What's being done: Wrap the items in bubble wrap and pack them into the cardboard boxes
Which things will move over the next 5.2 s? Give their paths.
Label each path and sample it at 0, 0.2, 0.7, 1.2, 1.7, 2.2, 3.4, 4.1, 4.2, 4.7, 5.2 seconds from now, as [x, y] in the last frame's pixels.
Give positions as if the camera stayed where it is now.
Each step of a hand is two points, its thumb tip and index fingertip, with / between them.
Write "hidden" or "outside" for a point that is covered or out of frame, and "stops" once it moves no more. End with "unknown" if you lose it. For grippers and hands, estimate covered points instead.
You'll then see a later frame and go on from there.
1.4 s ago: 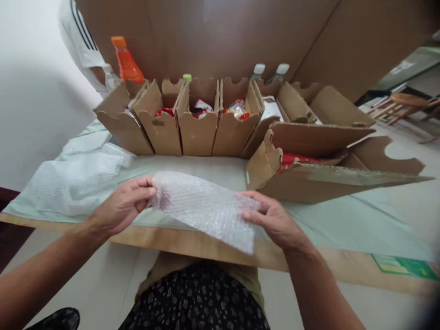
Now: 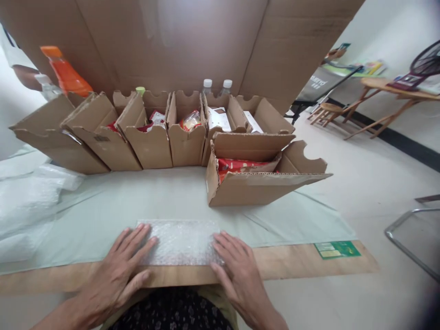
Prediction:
bubble wrap sheet: [181, 242] [184, 242] [184, 244] [188, 241] [185, 243] [180, 229] [183, 234] [179, 243] [183, 250] [256, 272] hidden
left hand: [144, 263]/[155, 238] [128, 244]/[129, 228] [146, 241]/[147, 230] [158, 230]/[164, 221] [173, 231]/[186, 211] [170, 257]/[178, 239] [174, 246]/[177, 235] [178, 256]/[181, 243] [185, 257]/[189, 247] [222, 238]/[227, 211] [227, 199]/[241, 200]
right hand: [216, 258]/[209, 243] [227, 242]/[224, 226] [209, 240]/[208, 235] [214, 249]/[217, 226] [199, 274]/[205, 239] [214, 273]/[212, 246] [192, 243]/[185, 239] [194, 244]/[187, 240] [198, 255]/[191, 246] [278, 266]/[273, 259] unknown

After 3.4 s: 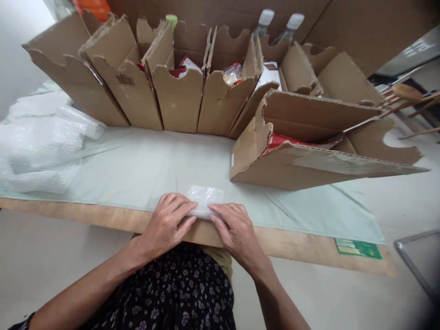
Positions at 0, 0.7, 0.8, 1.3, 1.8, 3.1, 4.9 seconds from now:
bubble wrap sheet: [204, 203] [200, 210] [205, 217] [294, 256] hidden [304, 164] hidden
cardboard box with red snack packets: [313, 145] [313, 145] [313, 145] [313, 145] [318, 158] [299, 158] hidden
left hand: [194, 211]/[198, 203] [200, 221]/[201, 210] [207, 224]/[210, 216] [256, 215]/[270, 189] [268, 176]/[290, 180] unknown
right hand: [213, 213]/[205, 207] [215, 214]/[207, 209] [219, 224]/[212, 215] [323, 257]/[319, 248] unknown

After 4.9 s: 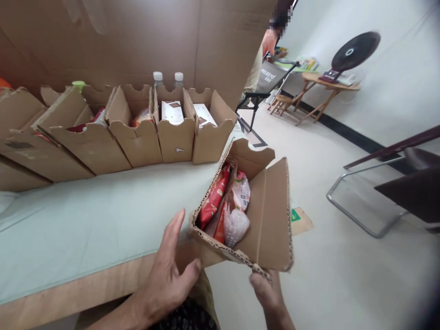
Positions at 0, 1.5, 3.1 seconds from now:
cardboard box with red snack packets: hidden [247, 128] [233, 127]
cardboard box with white carton: [212, 126] [212, 126] [250, 217]
left hand: [191, 253]/[184, 215] [228, 228]/[233, 218] [194, 228]/[189, 191]

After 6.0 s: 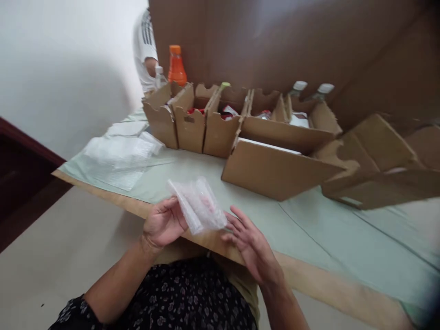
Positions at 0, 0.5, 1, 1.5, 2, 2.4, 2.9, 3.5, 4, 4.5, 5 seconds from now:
bubble wrap sheet: [198, 205] [231, 223] [248, 218] [255, 231] [208, 207] [208, 211] [203, 193] [200, 193] [201, 193] [204, 198] [205, 204]
left hand: [177, 194]/[189, 196] [204, 196]/[207, 202] [240, 221]/[228, 216] [219, 211]/[216, 215] [190, 154]/[194, 156] [196, 191]/[202, 183] [189, 224]/[197, 210] [192, 219]/[194, 201] [192, 213]/[196, 205] [192, 207]/[196, 202] [194, 207]/[196, 198]
right hand: [252, 226]/[233, 206] [265, 216]/[251, 206] [272, 226]/[275, 215] [290, 236]/[286, 228] [221, 246]/[224, 236] [223, 242]/[228, 224] [230, 225]/[220, 212] [220, 226]/[206, 223] [215, 219]/[208, 213] [211, 217]/[207, 206] [213, 216]/[210, 205]

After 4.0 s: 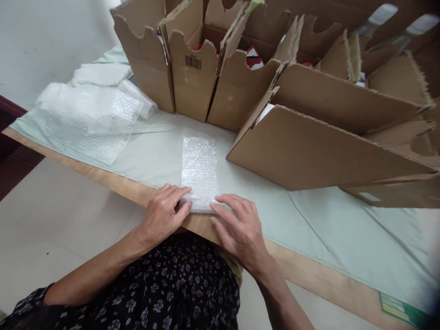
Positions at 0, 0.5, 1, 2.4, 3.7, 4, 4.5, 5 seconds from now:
bubble wrap sheet: [199, 175] [203, 181] [203, 189] hidden [380, 151] [379, 148] [371, 251] [381, 262]
cardboard box with white carton: [330, 133] [330, 133] [330, 133] [330, 133] [330, 133] [330, 133] [303, 220] [306, 218]
left hand: [187, 199]/[193, 191] [188, 193]/[193, 187] [190, 193]/[193, 181] [288, 137]/[301, 135] [285, 137]/[327, 115] [261, 151]/[253, 102] [216, 228]/[219, 190] [228, 217]/[226, 178]
right hand: [214, 210]/[206, 202] [210, 206]/[206, 193] [213, 206]/[210, 192] unknown

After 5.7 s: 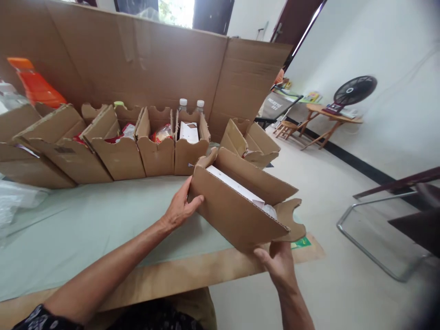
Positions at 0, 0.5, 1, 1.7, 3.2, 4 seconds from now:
bubble wrap sheet: [269, 212] [266, 210] [247, 202] [222, 157] hidden hidden
cardboard box with white carton: [244, 202] [249, 191] [241, 179] [225, 152] [221, 142] [221, 142]
cardboard box with white carton: [191, 143] [191, 143] [191, 143] [191, 143] [191, 148] [201, 206]
left hand: [202, 199]/[197, 177] [215, 229]/[215, 195] [215, 231]/[213, 193] [209, 227]/[212, 196] [200, 223]/[206, 214] [159, 242]/[146, 213]
right hand: [252, 244]/[261, 222] [241, 230]/[251, 218] [233, 216]/[244, 210] [229, 181]/[233, 185] [191, 152]/[190, 153] [227, 253]/[232, 238]

